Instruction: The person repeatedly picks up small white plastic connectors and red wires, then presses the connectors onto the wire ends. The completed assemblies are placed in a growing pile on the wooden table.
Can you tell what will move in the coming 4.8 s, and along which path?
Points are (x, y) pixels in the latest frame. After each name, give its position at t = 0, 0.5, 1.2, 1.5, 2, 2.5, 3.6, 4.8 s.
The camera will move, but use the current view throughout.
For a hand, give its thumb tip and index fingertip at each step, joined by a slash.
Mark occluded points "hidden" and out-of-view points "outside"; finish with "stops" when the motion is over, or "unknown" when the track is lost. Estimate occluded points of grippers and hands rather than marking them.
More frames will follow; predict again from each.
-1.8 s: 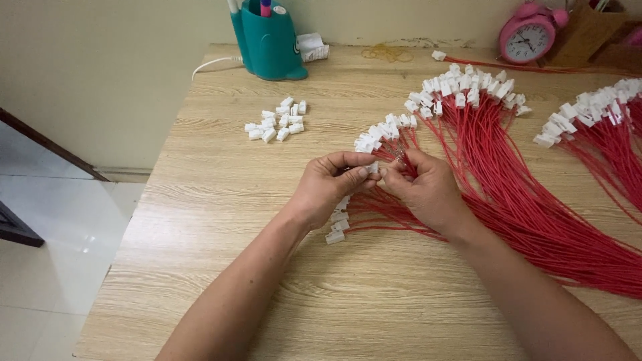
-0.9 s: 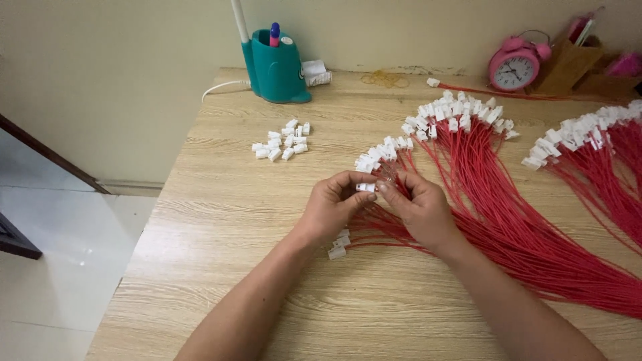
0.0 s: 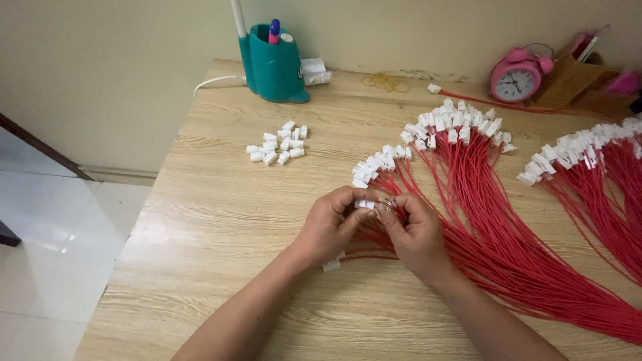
left hand: (375, 208)/(376, 195) (374, 206)/(374, 195) (370, 201)/(374, 193) (366, 197)/(372, 183) (369, 203)/(376, 190) (367, 203)/(373, 191) (370, 204)/(375, 192) (373, 207)/(378, 194)

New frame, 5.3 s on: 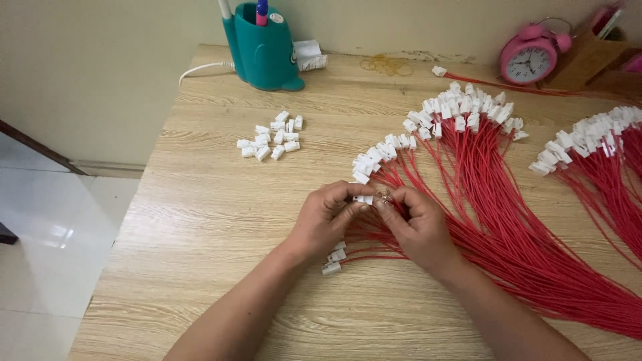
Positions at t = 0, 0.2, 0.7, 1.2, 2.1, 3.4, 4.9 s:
small white plastic connector: (292, 145) (292, 145) (292, 145) (292, 145) hidden (354, 168) (369, 181)
left hand: (368, 203)/(374, 190) (370, 204)/(376, 192) (363, 202)/(366, 183) (360, 190)/(366, 187) (292, 151)/(294, 149) (351, 170)/(352, 157) (374, 187)/(370, 171)
right hand: (378, 203)/(383, 210) (374, 205)/(380, 210) (367, 202)/(367, 215) (379, 195)/(376, 197) (375, 197)/(376, 201) (387, 197)/(394, 204) (385, 195)/(394, 200)

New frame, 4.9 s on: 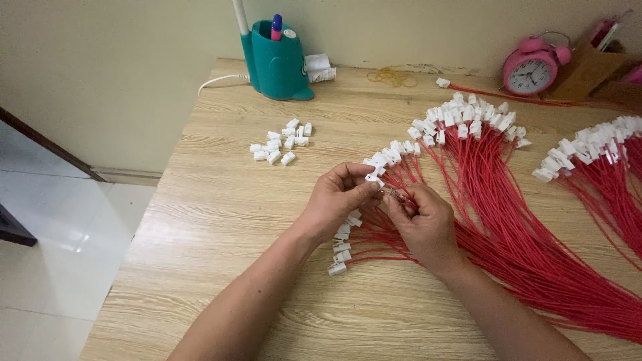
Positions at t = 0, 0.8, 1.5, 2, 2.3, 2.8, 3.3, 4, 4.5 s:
small white plastic connector: (288, 158) (288, 158) (288, 158) (288, 158) (288, 158) (288, 158) (288, 158) (332, 172) (368, 183)
bunch of red wires with metal terminals: (407, 203) (409, 202) (410, 189) (399, 193) (398, 193) (400, 191) (404, 188) (407, 188) (410, 193)
left hand: (379, 187)/(375, 173) (387, 191)/(381, 178) (367, 192)/(370, 177) (378, 181)/(383, 174) (380, 184)/(382, 176) (379, 183)/(381, 175) (370, 180)/(374, 170) (340, 170)/(342, 160) (365, 186)/(368, 175)
right hand: (389, 195)/(398, 200) (393, 195)/(399, 200) (399, 184)/(399, 197) (389, 193)/(385, 203) (392, 195)/(388, 202) (396, 191)/(389, 194) (390, 192)/(393, 196) (397, 189)/(397, 198) (391, 190)/(394, 199)

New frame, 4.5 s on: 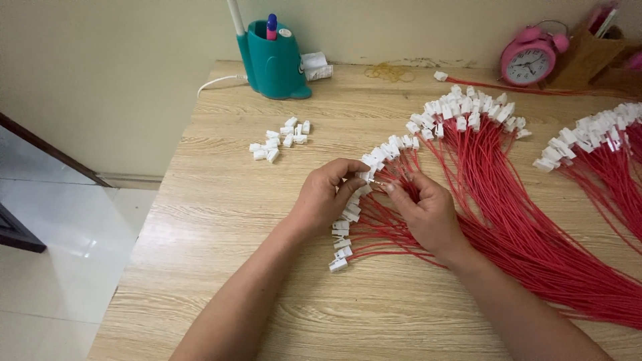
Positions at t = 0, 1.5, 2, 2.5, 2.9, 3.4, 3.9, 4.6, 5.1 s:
small white plastic connector: (365, 176) (372, 183) (374, 186) (371, 185) (371, 186) (372, 185) (373, 188) (368, 181) (369, 183)
left hand: (363, 180)/(365, 169) (373, 185)/(376, 177) (376, 187)/(379, 179) (376, 189)/(381, 175) (374, 187)/(382, 177) (376, 187)/(382, 176) (378, 191)/(383, 179) (369, 186)/(373, 173) (370, 187)/(376, 175)

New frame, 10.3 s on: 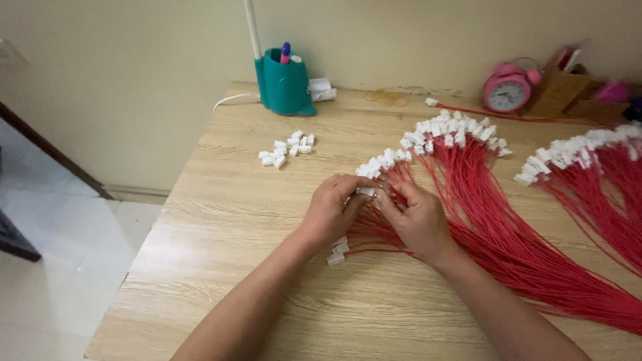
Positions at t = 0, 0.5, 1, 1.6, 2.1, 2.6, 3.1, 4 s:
small white plastic connector: (366, 192) (367, 204) (368, 201) (370, 202) (367, 202) (371, 203) stops
bunch of red wires with metal terminals: (397, 198) (400, 210) (403, 204) (408, 208) (409, 209) (412, 208) (407, 212) (407, 212)
left hand: (372, 195)/(374, 181) (375, 208)/(376, 195) (365, 205)/(382, 197) (370, 206)/(376, 193) (372, 205)/(376, 193) (375, 206)/(377, 194) stops
right hand: (382, 198)/(387, 200) (387, 209)/(392, 212) (382, 205)/(381, 203) (384, 207)/(388, 208) (387, 210)/(389, 211) (389, 208)/(390, 210) (385, 211)/(388, 211) (390, 210)/(397, 211)

